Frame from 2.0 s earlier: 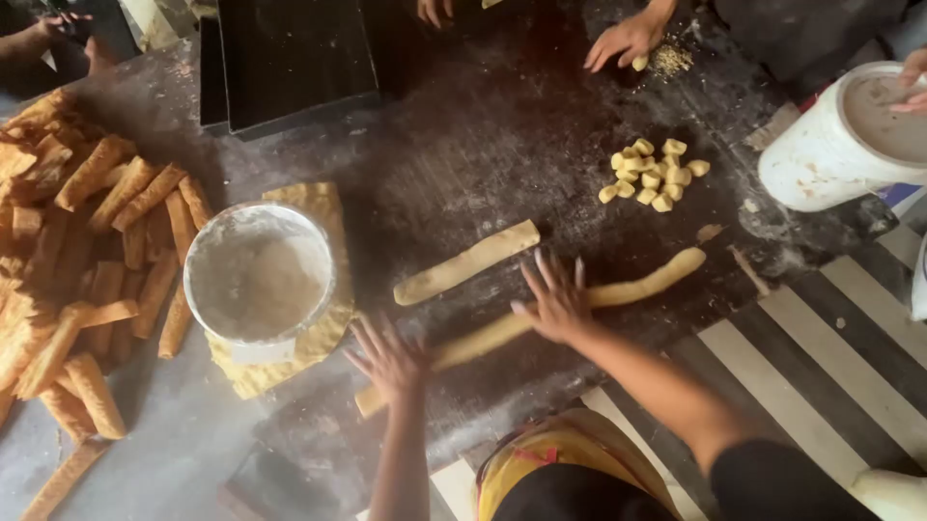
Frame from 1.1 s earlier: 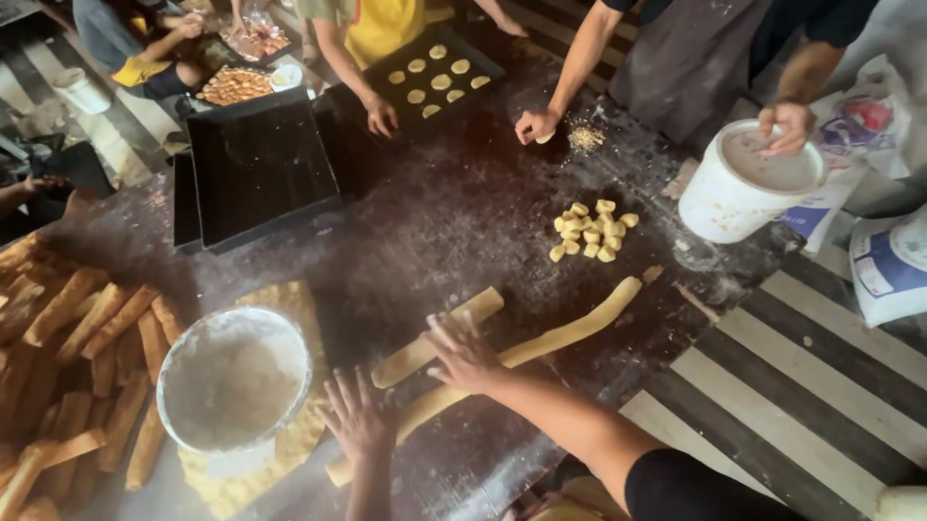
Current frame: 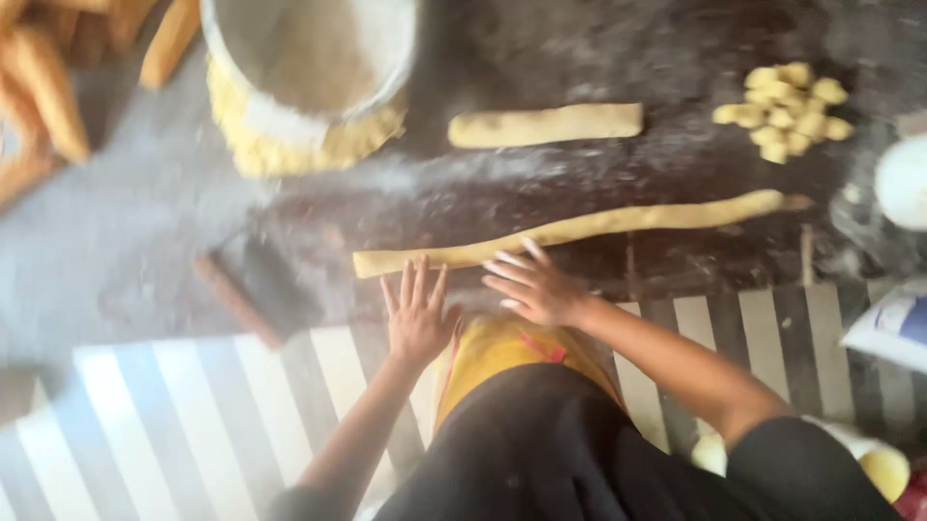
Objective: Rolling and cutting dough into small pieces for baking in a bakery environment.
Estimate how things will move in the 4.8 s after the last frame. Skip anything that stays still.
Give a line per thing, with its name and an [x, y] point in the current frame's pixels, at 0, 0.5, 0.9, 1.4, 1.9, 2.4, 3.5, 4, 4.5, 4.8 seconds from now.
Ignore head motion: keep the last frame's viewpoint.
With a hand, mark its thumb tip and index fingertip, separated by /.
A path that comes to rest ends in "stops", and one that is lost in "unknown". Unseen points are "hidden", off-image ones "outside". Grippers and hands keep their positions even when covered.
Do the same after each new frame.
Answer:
long rope of yellow dough: [568, 230] [552, 213] [564, 245] [549, 224] [549, 254] [552, 239] [539, 245] [549, 286] [552, 282] [545, 283]
left hand: [460, 305]/[440, 264] [419, 190]/[375, 151] [433, 346]/[408, 311] [405, 224]/[361, 194] [519, 288]/[498, 242] [501, 286]/[485, 239] [607, 280]/[586, 236] [610, 315]/[596, 261] [640, 227]/[613, 184] [642, 314]/[636, 271]
right hand: [504, 307]/[486, 279] [466, 231]/[463, 178] [536, 317]/[519, 288] [486, 265]/[480, 210] [564, 273]/[575, 223] [570, 295]/[567, 243] [637, 259]/[637, 215] [660, 307]/[649, 267] [673, 214]/[688, 163] [682, 316]/[682, 275]

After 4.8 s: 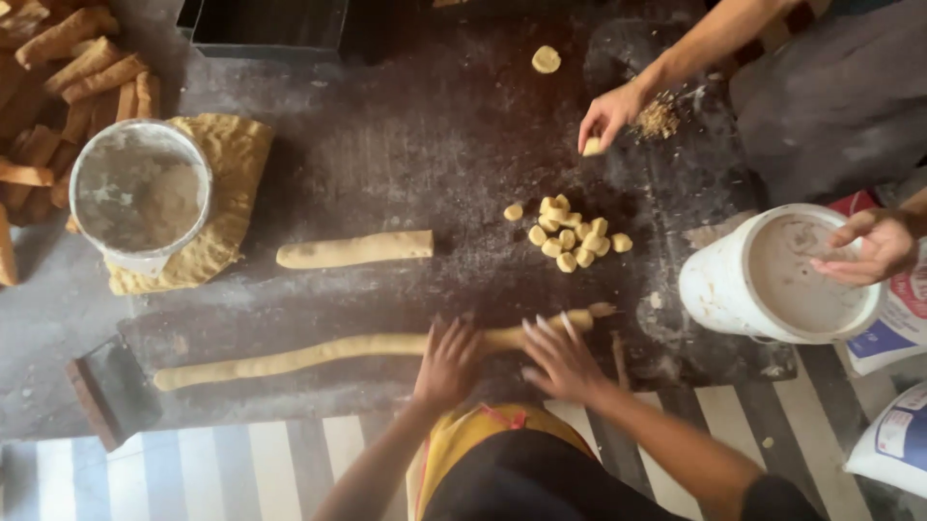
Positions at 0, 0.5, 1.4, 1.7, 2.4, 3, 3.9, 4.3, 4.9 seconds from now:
long rope of yellow dough: [380, 343] [386, 363] [379, 363] [379, 363] [379, 328] [359, 335] [380, 366] [386, 344] [323, 354]
pile of small dough pieces: [571, 233] [571, 233] [531, 202] [551, 185] stops
left hand: [484, 371]/[476, 331] [502, 367]/[494, 330] [417, 370]/[417, 362] [415, 380]/[416, 369] [474, 284]/[453, 253] [515, 274]/[493, 233] [493, 366]/[493, 356] [378, 357]/[374, 336] [254, 398]/[250, 368]
right hand: [525, 373]/[522, 333] [539, 359]/[545, 322] [562, 194]/[561, 190] [560, 238]/[560, 225] [507, 295]/[511, 256] [534, 272]/[553, 234] [570, 355]/[571, 336] [549, 330]/[551, 311] [353, 376]/[351, 347]

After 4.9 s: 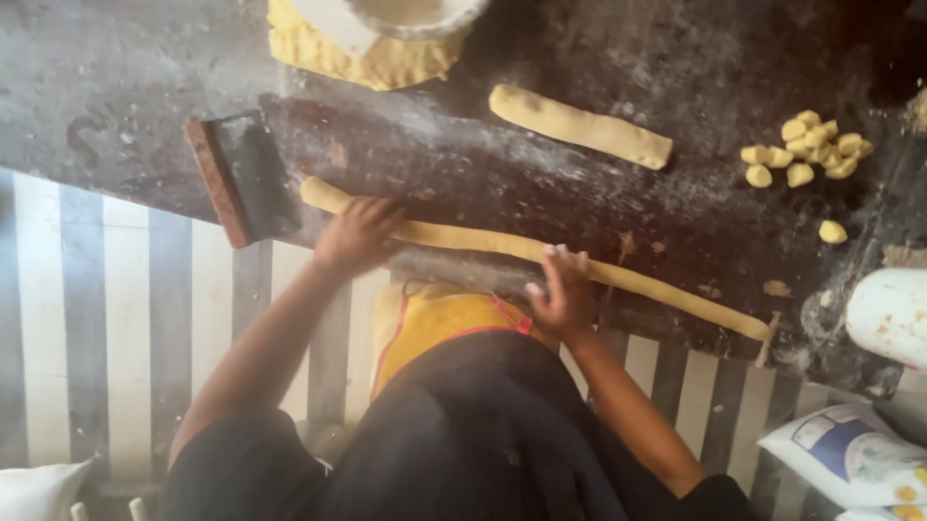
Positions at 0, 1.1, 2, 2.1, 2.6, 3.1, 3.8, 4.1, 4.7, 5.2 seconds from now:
long rope of yellow dough: [533, 250] [583, 216] [555, 233] [534, 252] [527, 267] [573, 275] [609, 273] [631, 246] [582, 251] [594, 240]
left hand: [400, 249]/[403, 212] [441, 143]/[429, 93] [490, 222]/[496, 172] [469, 260]/[479, 222] [516, 253]/[508, 204] [529, 295]/[535, 269] [612, 306]/[609, 272] [679, 299]/[686, 255] [669, 341]/[681, 302] [727, 292]/[727, 250]
right hand: [533, 280]/[547, 250] [519, 172]/[549, 137] [559, 232]/[594, 209] [540, 277]/[571, 247] [623, 297]/[655, 277] [657, 351]/[673, 320] [700, 353]/[711, 318] [722, 301]/[747, 266] [707, 353]/[723, 318] [722, 298]/[741, 262]

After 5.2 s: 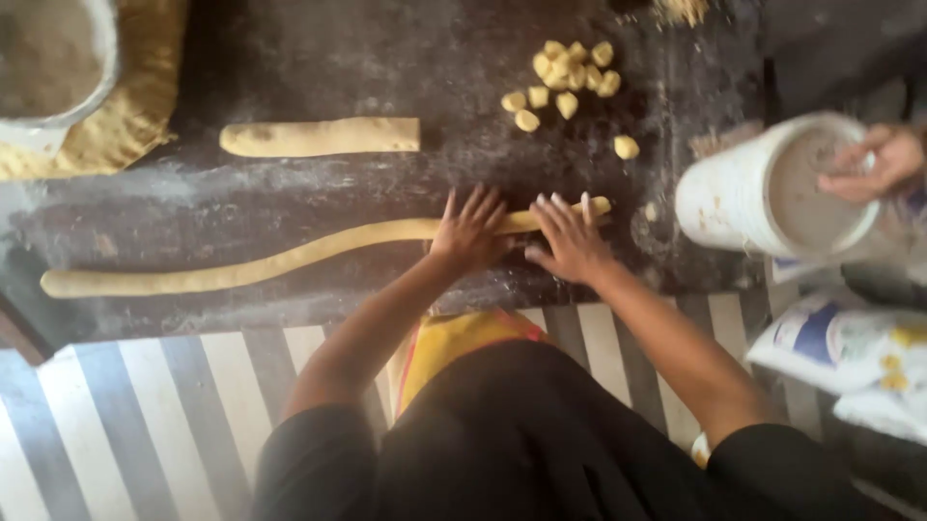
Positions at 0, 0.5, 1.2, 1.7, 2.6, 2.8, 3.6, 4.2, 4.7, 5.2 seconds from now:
long rope of yellow dough: [330, 245] [364, 253] [395, 267] [361, 255] [343, 257] [359, 254] [348, 244] [307, 243] [279, 262] [305, 269]
left hand: [515, 241]/[505, 199] [546, 262]/[558, 241] [280, 298]/[279, 274] [199, 298]/[196, 253] [161, 241]/[126, 191] [168, 255]/[137, 210] [160, 264]/[139, 224] [184, 238]/[165, 196] [151, 272]/[136, 242] [225, 281]/[219, 253]
right hand: [531, 248]/[539, 204] [613, 238]/[625, 217] [445, 249]/[443, 234] [286, 301]/[283, 263] [255, 264]/[272, 219] [270, 256]/[286, 218] [260, 271]/[261, 232] [217, 244]/[224, 201] [300, 277]/[287, 246] [441, 278]/[443, 244]

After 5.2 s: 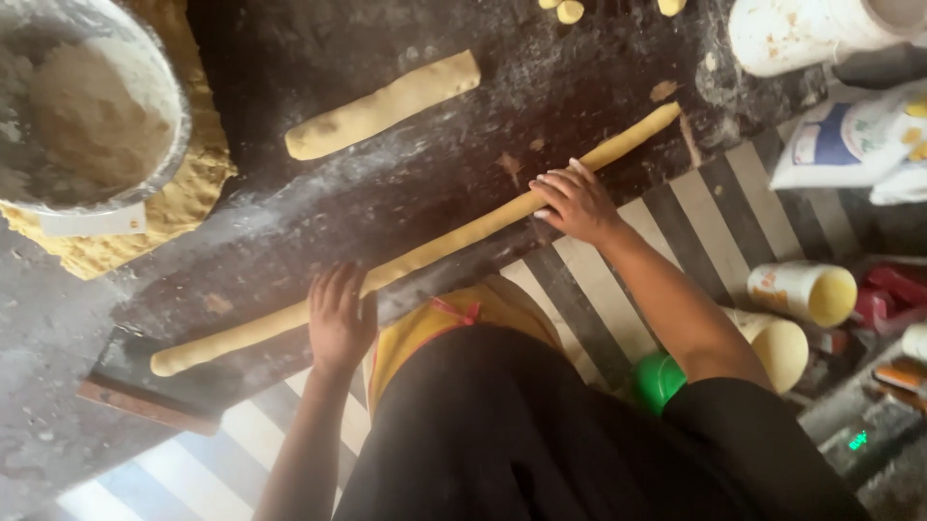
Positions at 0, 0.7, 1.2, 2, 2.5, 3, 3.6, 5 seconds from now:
long rope of yellow dough: [427, 253] [449, 236] [454, 258] [466, 248] [456, 255] [450, 255] [507, 231] [448, 273]
metal dough scraper with wooden handle: [152, 388] [152, 388] [152, 388] [152, 388] [152, 388] [152, 388] [152, 388] [436, 243]
left hand: [369, 291]/[360, 266] [504, 242]/[473, 214] [515, 265]/[505, 241] [519, 258]/[515, 235] [542, 232]/[534, 211] [545, 221]/[537, 191] [380, 333]/[357, 308] [445, 269]/[438, 269]
right hand: [536, 216]/[530, 184] [578, 222]/[561, 179] [627, 252]/[634, 263] [614, 247]/[613, 246] [692, 141]/[686, 133] [637, 138]/[645, 112] [564, 173]/[564, 164] [675, 244]/[674, 228]

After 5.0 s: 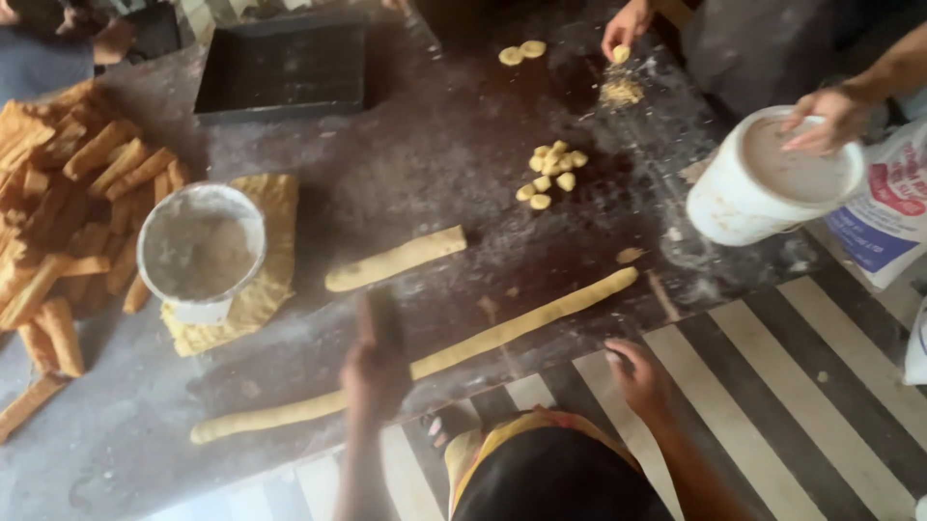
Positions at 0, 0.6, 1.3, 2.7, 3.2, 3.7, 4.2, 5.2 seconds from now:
long rope of yellow dough: [423, 368] [423, 368] [426, 351] [455, 374] [453, 366] [465, 326] [476, 315] [466, 326]
metal dough scraper with wooden handle: [380, 330] [522, 281] [630, 278] [547, 426] [537, 392] [594, 296] [631, 261] [626, 270]
small dough end piece: hidden hidden [593, 301] hidden [251, 377] stops
left hand: [384, 350]/[385, 352] [531, 293]/[512, 295] [638, 298]/[612, 276] [559, 439]/[527, 434] [553, 400]/[531, 403] [596, 312]/[574, 300] [641, 281]/[614, 243] [642, 292]/[607, 252]
right hand: [610, 356]/[611, 342] [670, 313]/[671, 299] [628, 276]/[626, 270] [486, 314]/[472, 312] [620, 285]/[605, 261] [627, 288]/[607, 258] [618, 271]/[612, 264] [607, 270]/[600, 268]

